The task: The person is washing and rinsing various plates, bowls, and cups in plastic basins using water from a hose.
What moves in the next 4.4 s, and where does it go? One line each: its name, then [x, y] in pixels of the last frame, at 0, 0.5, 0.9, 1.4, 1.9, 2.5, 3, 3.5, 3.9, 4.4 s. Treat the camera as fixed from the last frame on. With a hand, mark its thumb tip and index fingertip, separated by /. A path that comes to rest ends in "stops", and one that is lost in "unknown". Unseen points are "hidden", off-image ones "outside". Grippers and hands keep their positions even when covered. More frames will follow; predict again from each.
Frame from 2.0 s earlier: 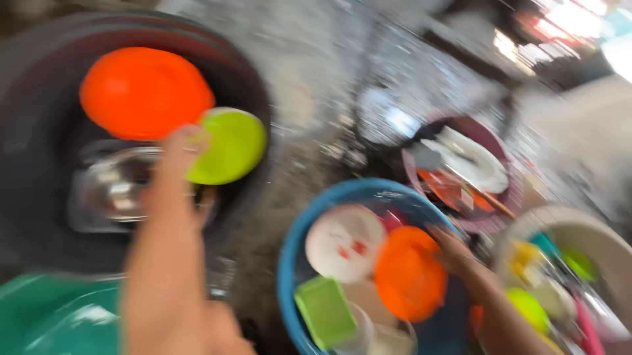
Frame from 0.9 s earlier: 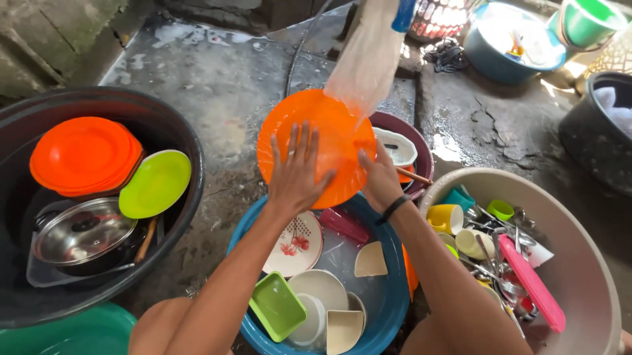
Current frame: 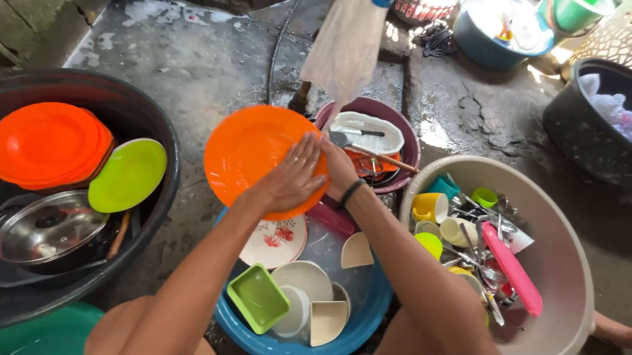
orange plastic plate: [266, 162] [283, 137] [299, 159] [289, 174] [270, 169] [303, 151] [340, 162] [341, 148] [334, 138] [327, 143]
left hand: [323, 177]/[318, 141] [299, 153]/[275, 109] [319, 175]/[304, 136] [272, 143]/[247, 126] [311, 160]/[287, 122] [330, 190]/[322, 150] [318, 132]/[327, 146] [311, 114]/[312, 146] [294, 113]/[295, 135] [347, 160]/[349, 117]
right hand: [324, 140]/[310, 137] [339, 120]/[326, 114] [349, 131]/[338, 130] [328, 139]/[319, 147] [319, 141]/[309, 139] [332, 129]/[316, 128] [341, 125]/[348, 107] [329, 127]/[353, 103] [382, 114]/[362, 115] [365, 108]/[352, 130]

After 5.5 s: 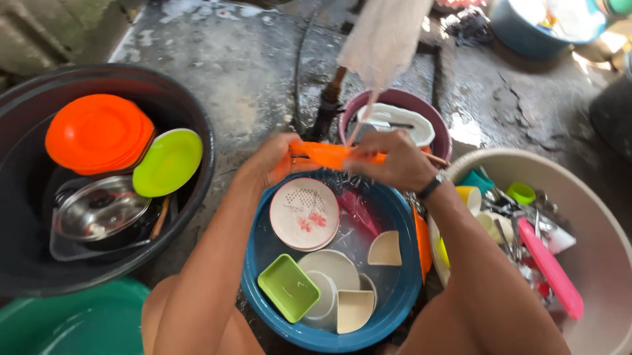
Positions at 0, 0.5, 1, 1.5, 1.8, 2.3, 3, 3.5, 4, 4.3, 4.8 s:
orange plastic plate: [338, 156] [194, 159] [101, 158] [97, 134] stops
white plate with red flowers: [304, 213] [304, 213] [304, 213] [304, 213] [304, 213] [304, 213] [302, 206] [320, 159] [332, 154] [332, 145] [341, 167]
left hand: [300, 135]/[314, 143] [154, 149]/[148, 137] [114, 181]/[118, 181] [166, 174]/[166, 179] [221, 172]/[215, 167] [259, 220]/[249, 207] [288, 224]/[282, 217] [352, 170]/[330, 132] [326, 153]/[327, 125] [297, 155]/[299, 152] [314, 179]/[316, 162]
right hand: [350, 169]/[353, 158] [336, 167]/[341, 168] [357, 193]/[356, 194] [361, 220]/[358, 214] [340, 232]/[347, 229] [340, 206]/[344, 205] [325, 193]/[327, 184] [363, 143]/[362, 138] [377, 143]/[371, 143] [380, 127]/[374, 126] [313, 172]/[312, 140]

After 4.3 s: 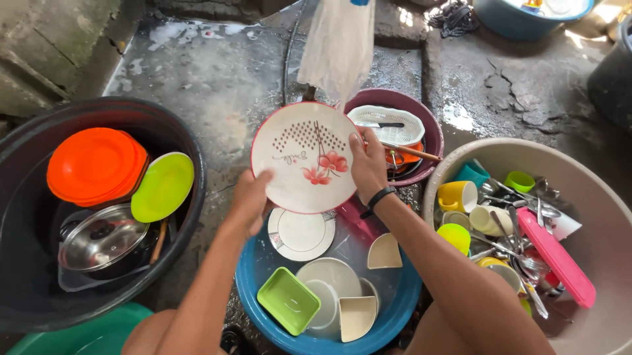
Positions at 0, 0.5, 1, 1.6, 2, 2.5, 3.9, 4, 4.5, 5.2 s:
white plate with red flowers: [307, 158] [316, 178] [313, 179] [319, 178] [312, 183] [297, 175] [311, 170] [308, 172] [308, 160] [140, 146]
left hand: [272, 172]/[277, 167] [293, 193]/[295, 175] [277, 183]/[293, 177] [283, 187]/[293, 177] [278, 190]/[288, 183] [265, 186]/[274, 177] [326, 178]/[309, 139] [334, 196]/[341, 168] [284, 171]/[286, 163] [116, 171]/[116, 165]
right hand: [353, 135]/[348, 134] [291, 186]/[288, 154] [294, 192]/[286, 165] [301, 190]/[301, 163] [305, 189]/[300, 167] [333, 204]/[322, 173] [356, 149]/[334, 155] [352, 148]/[331, 156] [342, 146]/[333, 138] [292, 197]/[287, 186]

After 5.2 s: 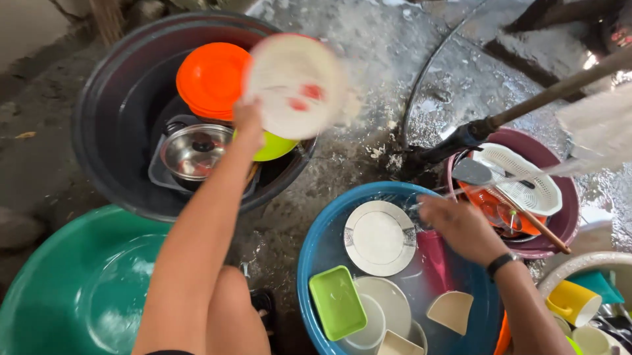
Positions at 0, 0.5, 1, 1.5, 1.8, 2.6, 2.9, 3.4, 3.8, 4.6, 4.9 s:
white plate with red flowers: [294, 86] [209, 91] [239, 82] stops
white plate with grey patterned rim: [380, 238] [380, 238] [382, 243] [391, 236] [408, 238] [435, 216] [449, 188] [454, 210] [447, 203] [432, 185] [436, 173]
left hand: [263, 99]/[263, 93] [211, 112]/[208, 112] [300, 120]/[302, 123] [387, 216]/[378, 202] [392, 234]/[378, 227] [410, 217]/[409, 191] [431, 168]/[424, 176] [428, 182]/[433, 190] [424, 182]/[426, 194] [478, 206]/[485, 168] [463, 181]/[478, 146]
right hand: [429, 214]/[425, 199] [423, 259]/[421, 249] [409, 246]/[428, 236] [417, 243]/[418, 241] [434, 238]/[440, 232] [479, 217]/[487, 203] [500, 202]/[508, 188] [426, 213]/[430, 183] [458, 197]/[483, 172] [525, 191]/[498, 182] [529, 182]/[483, 176]

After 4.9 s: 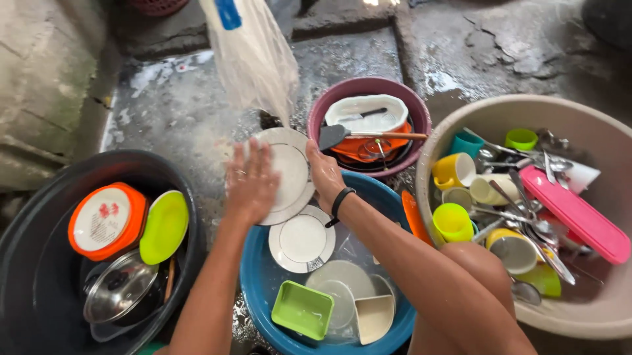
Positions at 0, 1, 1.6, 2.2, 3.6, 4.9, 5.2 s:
white plate with grey patterned rim: [274, 176] [265, 167] [283, 161] [281, 168] [300, 186] [292, 171] [293, 171]
left hand: [279, 172]/[266, 142] [311, 200]/[297, 160] [287, 169]/[282, 171] [254, 139]/[266, 155] [253, 150]/[271, 169] [295, 147]/[285, 122] [313, 145]/[304, 128]
right hand: [311, 140]/[298, 154] [302, 138]/[292, 146] [300, 126]/[279, 138] [275, 149]/[283, 124] [285, 132]/[295, 133] [303, 128]/[298, 139] [314, 128]/[308, 132]

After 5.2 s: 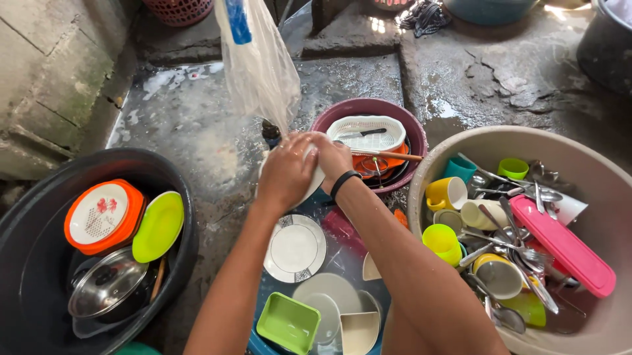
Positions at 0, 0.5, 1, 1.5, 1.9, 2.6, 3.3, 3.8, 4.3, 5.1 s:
white plate with grey patterned rim: [292, 176] [288, 177] [292, 180] [279, 174] [292, 169] [287, 176] [266, 174] [263, 165] [257, 166] [114, 209]
left hand: [314, 151]/[307, 134] [303, 143]/[301, 128] [243, 141]/[255, 167] [221, 160]/[242, 166] [267, 174]/[273, 169] [247, 174]/[236, 164] [294, 163]/[268, 134] [273, 177]/[251, 141] [214, 170]/[228, 156] [120, 225]/[127, 226]
right hand: [316, 135]/[310, 140] [306, 135]/[300, 144] [275, 146]/[293, 122] [294, 115]/[304, 148] [304, 161]/[309, 165] [312, 134]/[327, 137] [305, 142]/[297, 153] [291, 148]/[291, 149] [292, 152]/[294, 152] [318, 235]/[324, 213]

